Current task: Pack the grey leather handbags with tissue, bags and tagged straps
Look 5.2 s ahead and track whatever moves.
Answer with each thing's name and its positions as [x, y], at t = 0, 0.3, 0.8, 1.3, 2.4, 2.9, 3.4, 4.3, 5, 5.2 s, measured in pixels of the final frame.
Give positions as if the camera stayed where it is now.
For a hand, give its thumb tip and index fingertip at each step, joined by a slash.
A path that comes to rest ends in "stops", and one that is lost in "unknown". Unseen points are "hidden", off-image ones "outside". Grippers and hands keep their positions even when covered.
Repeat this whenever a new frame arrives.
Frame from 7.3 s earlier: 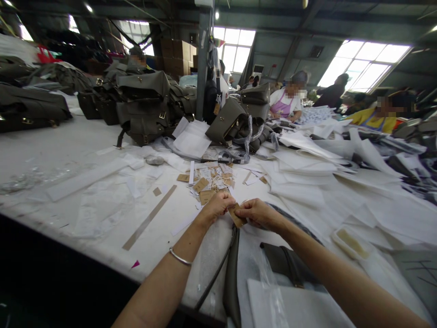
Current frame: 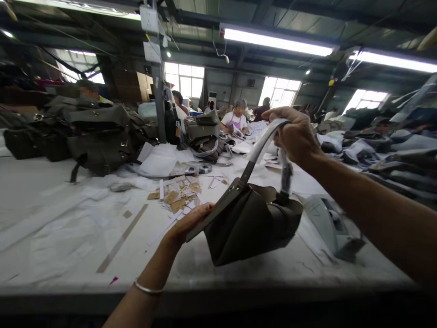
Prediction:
grey leather handbag with gold clasp: [249, 221] [235, 227] [266, 231] [243, 257] [250, 256] [244, 250] [237, 234] [232, 218] [234, 233] [234, 233]
left hand: [207, 205]/[219, 209] [205, 205]/[209, 196] [246, 235]/[246, 240] [255, 235]/[249, 230] [250, 224]/[247, 229] [239, 222]/[236, 221] [229, 215]/[223, 216] [227, 228]/[232, 218] [223, 267]/[234, 240] [232, 276]/[242, 239]
right hand: [271, 117]/[263, 119] [266, 124]/[255, 126] [279, 140]/[257, 156] [274, 195]/[274, 191] [256, 234]/[241, 226] [258, 205]/[258, 208] [259, 259]/[240, 231] [253, 230]/[235, 219] [267, 257]/[244, 245] [255, 270]/[243, 236]

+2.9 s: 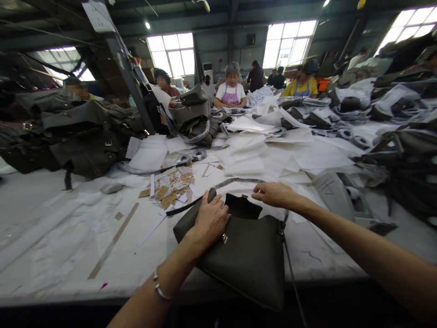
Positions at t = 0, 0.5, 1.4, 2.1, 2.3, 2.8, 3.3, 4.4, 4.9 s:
grey leather handbag with gold clasp: [236, 246] [228, 229] [222, 211] [222, 228] [223, 227] [223, 227] [222, 225] [220, 227] [220, 229]
left hand: [230, 214]/[228, 212] [220, 207]/[215, 207] [218, 221]/[224, 210] [215, 263]/[224, 236] [225, 271]/[233, 233] [230, 244]/[233, 229] [232, 243]/[237, 226] [234, 245]/[237, 226] [234, 246]/[236, 227]
right hand: [250, 193]/[252, 196] [252, 255]/[231, 225] [247, 221]/[226, 211] [263, 250]/[236, 240] [249, 265]/[235, 230] [231, 245]/[225, 213] [278, 195]/[276, 184] [320, 209]/[322, 216] [317, 206]/[317, 211]

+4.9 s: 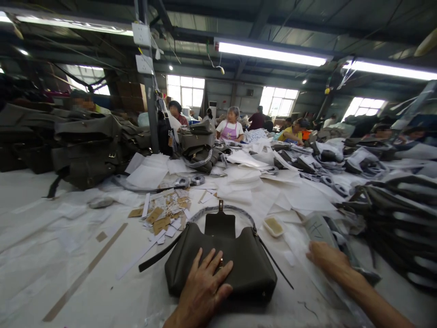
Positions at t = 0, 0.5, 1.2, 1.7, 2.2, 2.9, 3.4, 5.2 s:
grey leather handbag with gold clasp: [220, 262] [219, 260] [222, 262] [217, 252] [224, 268] stops
white tissue sheet: hidden hidden [250, 187] [215, 256] [218, 255] [222, 259] [229, 279] [227, 271]
left hand: [228, 288]/[233, 263] [230, 287]/[232, 261] [232, 289]/[232, 264] [213, 296]/[220, 278] [208, 306]/[211, 302] [217, 258]/[219, 246] [232, 280]/[228, 257] [222, 282]/[230, 265]

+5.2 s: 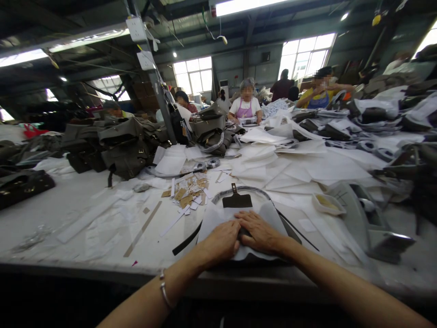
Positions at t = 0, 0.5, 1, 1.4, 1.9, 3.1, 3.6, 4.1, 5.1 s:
grey leather handbag with gold clasp: [239, 232] [239, 232] [239, 232] [243, 232] [244, 233] [245, 234] [249, 236] [247, 237] [242, 236]
left hand: [237, 240]/[243, 229] [233, 219]/[235, 219] [229, 217]/[233, 218] [232, 217]/[233, 219] [236, 212]/[234, 217] [232, 219]/[240, 222] [239, 231]/[252, 239] [248, 257]/[251, 247] [251, 265]/[254, 251]
right hand: [242, 239]/[233, 224] [242, 225]/[232, 221] [233, 209]/[236, 211] [236, 210]/[240, 217] [236, 207]/[240, 217] [239, 205]/[246, 221] [237, 210]/[249, 220] [237, 211]/[244, 222] [245, 240]/[246, 244]

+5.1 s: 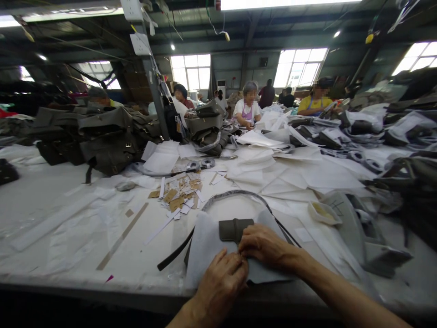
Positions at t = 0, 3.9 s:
right hand: [241, 252]/[242, 256] [283, 265]/[275, 260]

